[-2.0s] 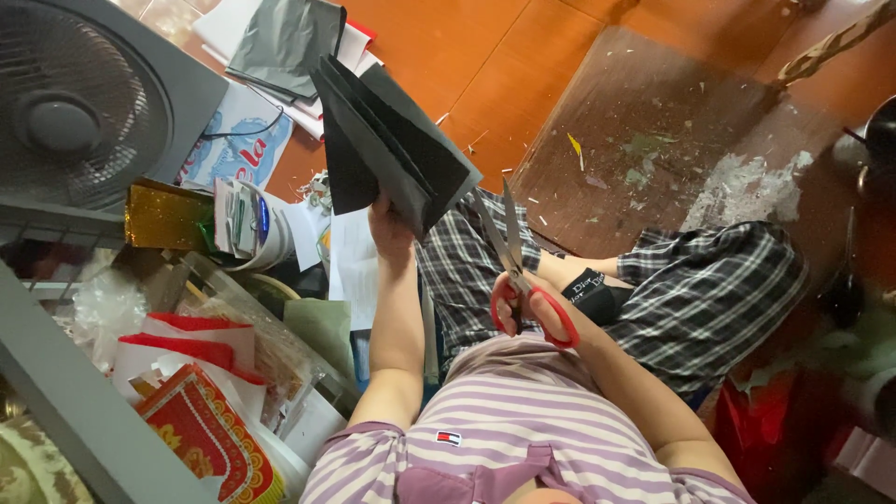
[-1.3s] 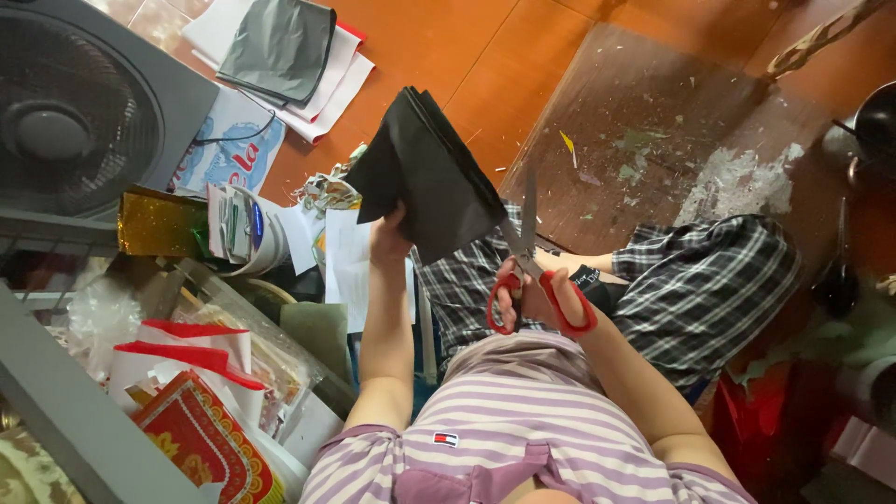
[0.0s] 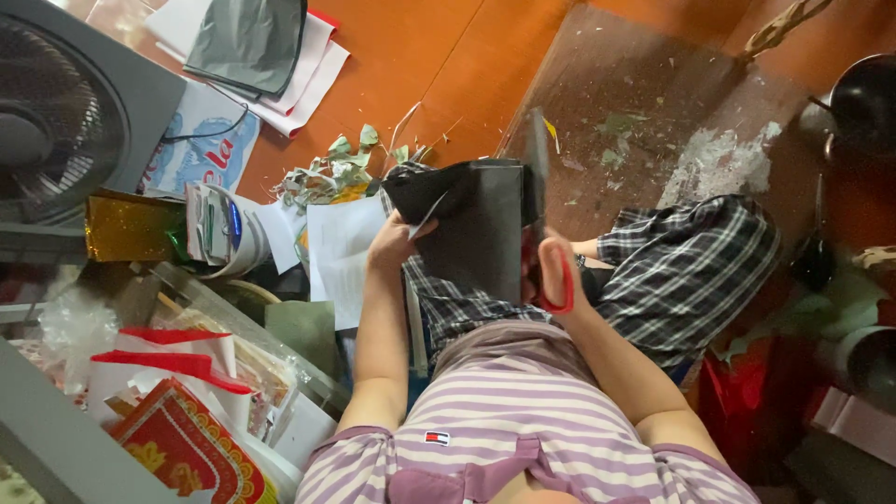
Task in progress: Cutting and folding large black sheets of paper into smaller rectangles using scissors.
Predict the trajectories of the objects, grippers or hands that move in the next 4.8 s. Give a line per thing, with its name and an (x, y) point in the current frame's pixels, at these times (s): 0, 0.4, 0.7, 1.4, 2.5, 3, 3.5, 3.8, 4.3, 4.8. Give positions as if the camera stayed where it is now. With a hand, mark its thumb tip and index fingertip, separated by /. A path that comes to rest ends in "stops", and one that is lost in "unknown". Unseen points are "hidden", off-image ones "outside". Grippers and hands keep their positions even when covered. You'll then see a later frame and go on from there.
folded black paper sheets: (469, 224) (486, 247) (508, 237) (437, 208) (436, 232) (437, 239) (461, 263) (451, 226) (405, 209) (420, 231)
red-handled scissors: (540, 231) (524, 219) (581, 188) (558, 273) (523, 288) (522, 284) (512, 272) (553, 261) (532, 290) (528, 295)
left hand: (434, 229)/(430, 212) (456, 248)/(481, 226) (466, 246)/(470, 231) (413, 216)/(404, 195) (401, 227)/(398, 228) (418, 229)/(413, 232) (460, 246)/(450, 248) (420, 222)/(414, 218) (379, 216)/(365, 202) (391, 221)/(385, 212)
right hand: (551, 246)/(523, 254) (508, 250)/(517, 205) (540, 222)/(560, 194) (560, 320)/(532, 283) (546, 325)/(543, 325) (533, 310)/(530, 311) (516, 297)/(499, 290) (572, 310)/(527, 285) (556, 335)/(517, 303) (550, 330)/(513, 315)

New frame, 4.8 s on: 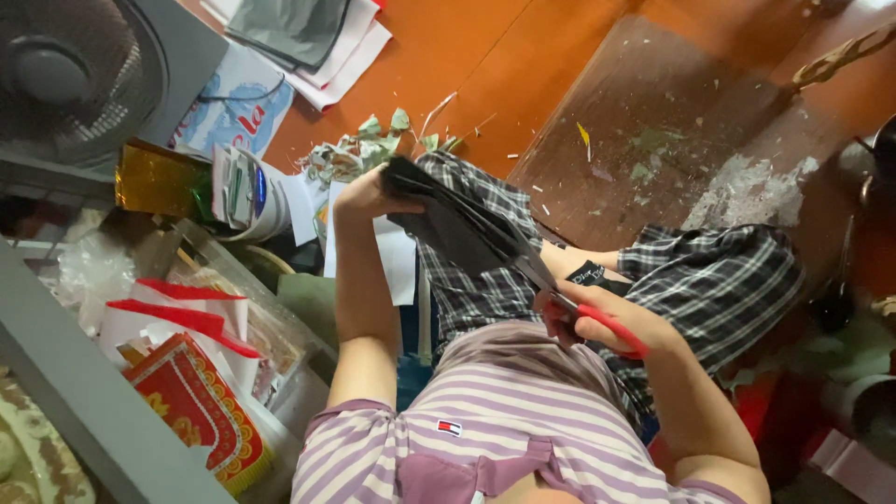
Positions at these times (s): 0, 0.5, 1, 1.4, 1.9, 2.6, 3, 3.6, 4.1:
folded black paper sheets: (451, 220) (470, 239) (474, 257) (482, 231) (423, 189) (438, 196) (439, 193) stops
red-handled scissors: (556, 295) (545, 290) (529, 272) (570, 253) (544, 300) (530, 288) stops
left hand: (424, 205)/(419, 196) (444, 222)/(429, 222) (469, 239)/(460, 239) (454, 215)/(450, 210) (400, 195)/(391, 175) (407, 198)/(399, 182) (408, 197)/(404, 181) stops
right hand: (575, 333)/(536, 314) (555, 327)/(545, 315) (534, 316)/(535, 305) (581, 300)/(539, 262) (563, 353)/(530, 319) (549, 337)/(526, 321) (556, 335)/(518, 311) (555, 330)/(524, 314) (555, 333)/(524, 317)

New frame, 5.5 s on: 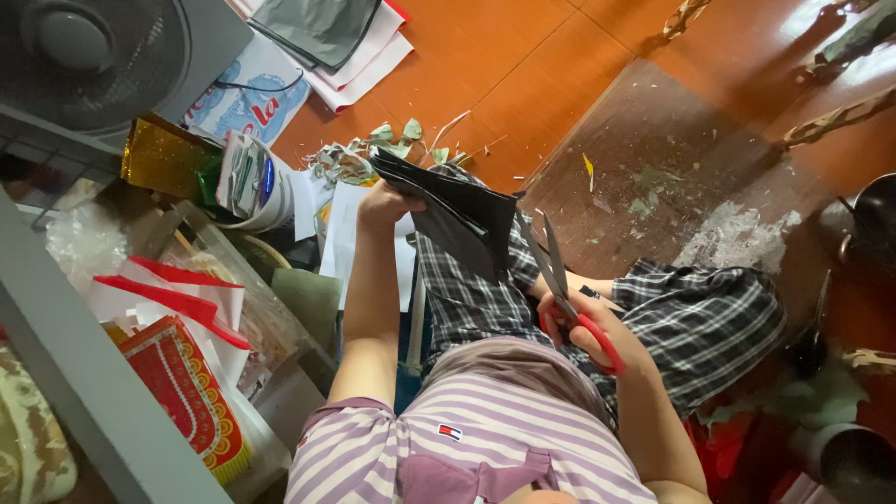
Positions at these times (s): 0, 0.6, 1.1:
folded black paper sheets: (455, 213) (468, 227) (474, 232)
red-handled scissors: (563, 300) (549, 298) (544, 291)
left hand: (424, 208)/(420, 195) (442, 214)/(433, 211) (450, 218)/(453, 210)
right hand: (570, 337)/(539, 319) (559, 337)/(527, 296) (554, 324)/(527, 295)

